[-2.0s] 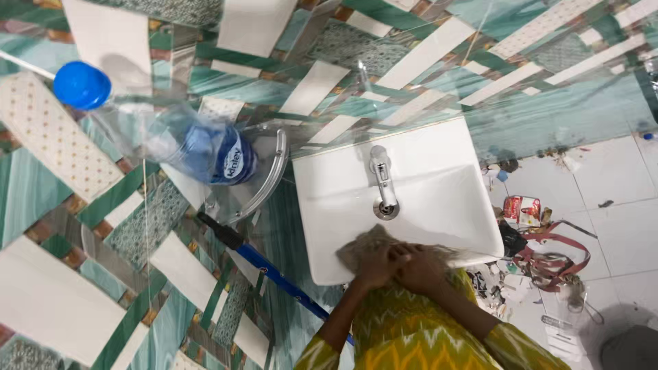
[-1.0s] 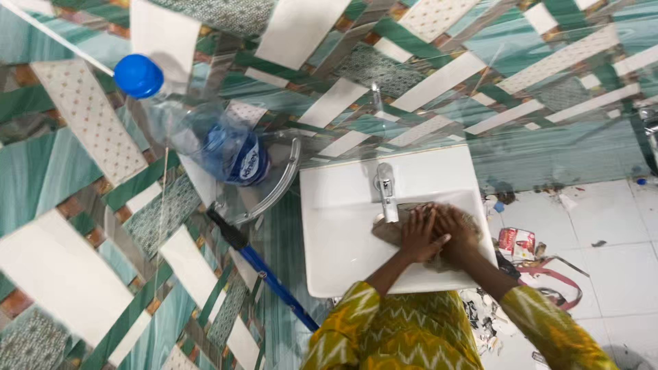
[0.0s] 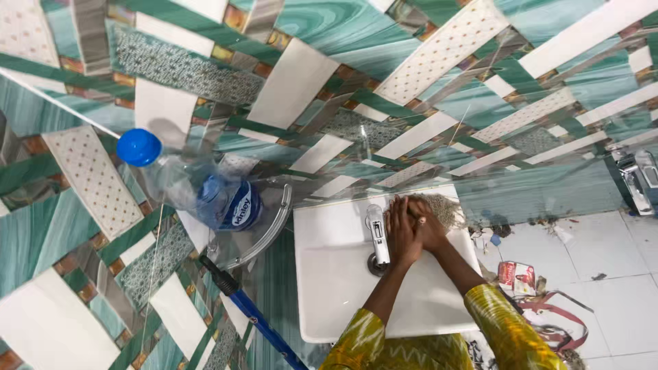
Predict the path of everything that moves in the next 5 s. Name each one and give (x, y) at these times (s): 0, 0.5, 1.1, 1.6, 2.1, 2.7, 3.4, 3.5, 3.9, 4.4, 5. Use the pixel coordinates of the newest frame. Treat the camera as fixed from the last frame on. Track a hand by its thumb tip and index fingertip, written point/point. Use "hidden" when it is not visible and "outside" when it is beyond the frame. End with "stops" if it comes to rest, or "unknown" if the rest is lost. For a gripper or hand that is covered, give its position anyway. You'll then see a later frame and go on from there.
frayed grey-brown cleaning cloth: (434, 213) (427, 220) (393, 243) (345, 227) (323, 226) (310, 266) (304, 254) (306, 249) (309, 233) (345, 243) (390, 254)
left hand: (424, 219)/(405, 197) (460, 227)/(453, 205) (396, 265)/(395, 245) (334, 233)/(328, 213) (304, 243)/(287, 235) (297, 287)/(281, 281) (293, 251)/(280, 246) (294, 243)/(283, 237) (310, 233)/(295, 219) (363, 244)/(347, 223) (422, 272)/(395, 243)
right hand: (404, 226)/(403, 206) (431, 232)/(433, 207) (381, 261)/(383, 234) (318, 244)/(317, 214) (301, 246)/(295, 243) (300, 309)/(290, 294) (297, 260)/(289, 247) (297, 252)/(290, 237) (308, 235)/(298, 217) (346, 243)/(340, 221) (403, 260)/(395, 240)

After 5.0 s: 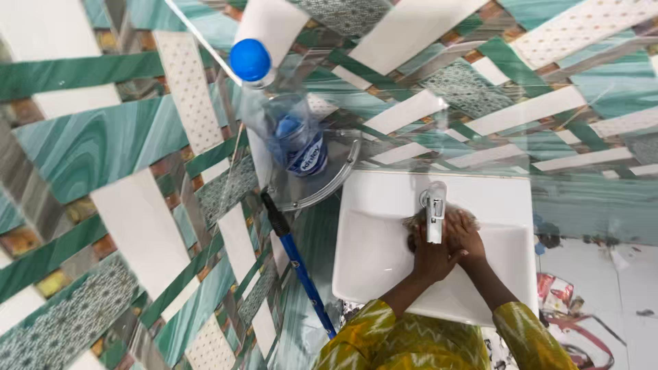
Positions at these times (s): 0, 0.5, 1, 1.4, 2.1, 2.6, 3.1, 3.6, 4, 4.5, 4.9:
frayed grey-brown cleaning cloth: (434, 228) (475, 223) (483, 220) (502, 255) (501, 280) (485, 260) (428, 258) (371, 230) (359, 242) (360, 265) (396, 279)
left hand: (466, 252)/(443, 218) (508, 246)/(496, 208) (530, 232)/(536, 206) (537, 274)/(554, 251) (532, 311)/(534, 273) (490, 272)/(480, 243) (444, 262)/(426, 234) (393, 243)/(366, 220) (368, 250)/(346, 232) (338, 267)/(334, 255) (407, 278)/(395, 262)
right hand: (445, 237)/(442, 215) (473, 230)/(484, 201) (494, 215)/(513, 193) (500, 261)/(515, 247) (500, 293)/(527, 260) (477, 272)/(483, 242) (426, 268)/(431, 242) (371, 257)/(371, 224) (356, 267)/(350, 235) (352, 293)/(336, 265) (410, 297)/(405, 280)

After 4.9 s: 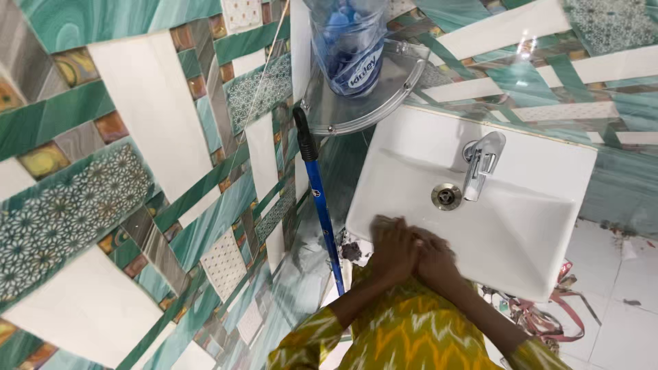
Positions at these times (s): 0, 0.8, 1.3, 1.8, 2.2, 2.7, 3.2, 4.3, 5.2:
frayed grey-brown cleaning cloth: (406, 241) (441, 235) (388, 221) (378, 222) (364, 202) (380, 178) (392, 162) (395, 137) (384, 139)
left hand: (419, 242)/(410, 225) (418, 270)/(438, 219) (381, 236)/(381, 205) (378, 245)/(353, 222) (357, 228)/(336, 211) (379, 201)/(339, 174) (389, 170)/(352, 140) (385, 151)/(373, 138) (379, 146)/(371, 150)
right hand: (415, 261)/(415, 244) (421, 264)/(427, 229) (381, 252)/(375, 210) (371, 244)/(352, 221) (356, 236)/(340, 214) (374, 207)/(352, 183) (379, 158)/(373, 152) (385, 151)/(372, 131) (362, 139)/(365, 131)

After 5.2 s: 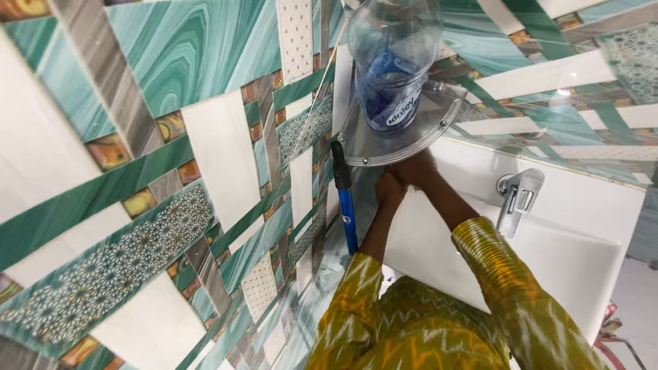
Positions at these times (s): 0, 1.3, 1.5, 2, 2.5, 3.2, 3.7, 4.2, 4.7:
frayed grey-brown cleaning cloth: (411, 168) (466, 240) (457, 227) (431, 207) (413, 199) (405, 186) (389, 194) (384, 239) (391, 261)
left hand: (405, 174)/(396, 176) (458, 247)/(468, 228) (452, 229)/(457, 215) (418, 212)/(423, 194) (401, 211)/(408, 190) (385, 207)/(377, 196) (368, 220)/(371, 216) (371, 250)/(382, 245) (399, 286)/(393, 278)
right hand: (390, 166)/(393, 159) (465, 253)/(472, 228) (453, 241)/(457, 217) (425, 220)/(427, 194) (413, 216)/(409, 189) (390, 205)/(379, 185) (372, 215)/(371, 204) (362, 254)/(366, 246) (385, 289)/(381, 282)

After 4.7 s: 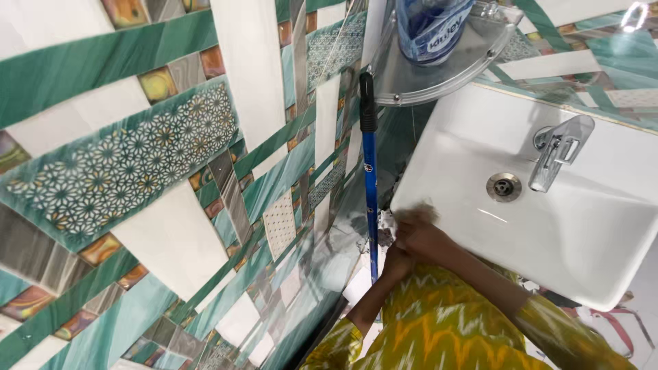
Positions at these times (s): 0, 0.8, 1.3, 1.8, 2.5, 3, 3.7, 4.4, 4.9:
frayed grey-brown cleaning cloth: (413, 223) (433, 195) (444, 229) (558, 289) (429, 231) (537, 293) (552, 248) (655, 241) (593, 207)
left hand: (418, 248)/(413, 240) (422, 205)/(420, 189) (443, 242)/(436, 227) (546, 295)/(544, 281) (425, 243)/(428, 233) (510, 303)/(511, 288) (530, 257)/(547, 239) (629, 252)/outside (587, 228)/(607, 208)
right hand: (406, 248)/(403, 241) (435, 204)/(432, 189) (442, 240)/(435, 221) (555, 299)/(562, 286) (445, 242)/(440, 232) (532, 309)/(543, 293) (542, 266)/(555, 244) (637, 260)/outside (589, 230)/(618, 213)

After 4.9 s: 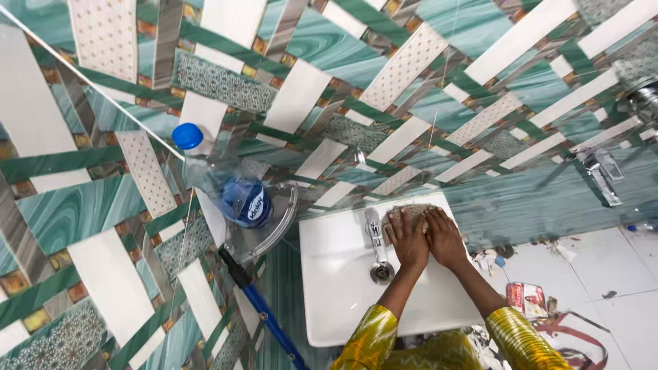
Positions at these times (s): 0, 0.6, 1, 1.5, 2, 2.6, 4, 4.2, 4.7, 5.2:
frayed grey-brown cleaning cloth: (415, 218) (410, 210) (431, 229) (422, 253) (413, 276) (412, 251) (420, 263) (393, 259) (349, 301) (444, 286)
left hand: (424, 232)/(421, 214) (431, 207)/(430, 191) (453, 231)/(463, 217) (452, 243)/(460, 228) (420, 270)/(422, 254) (407, 262)/(408, 249) (416, 272)/(424, 264) (390, 264)/(390, 258) (346, 308)/(343, 303) (442, 303)/(447, 286)
right hand: (427, 232)/(428, 213) (431, 207)/(433, 185) (448, 230)/(456, 208) (444, 241)/(450, 220) (415, 266)/(412, 244) (421, 259)/(417, 252) (437, 282)/(429, 260) (403, 267)/(396, 255) (355, 308)/(346, 298) (455, 298)/(450, 288)

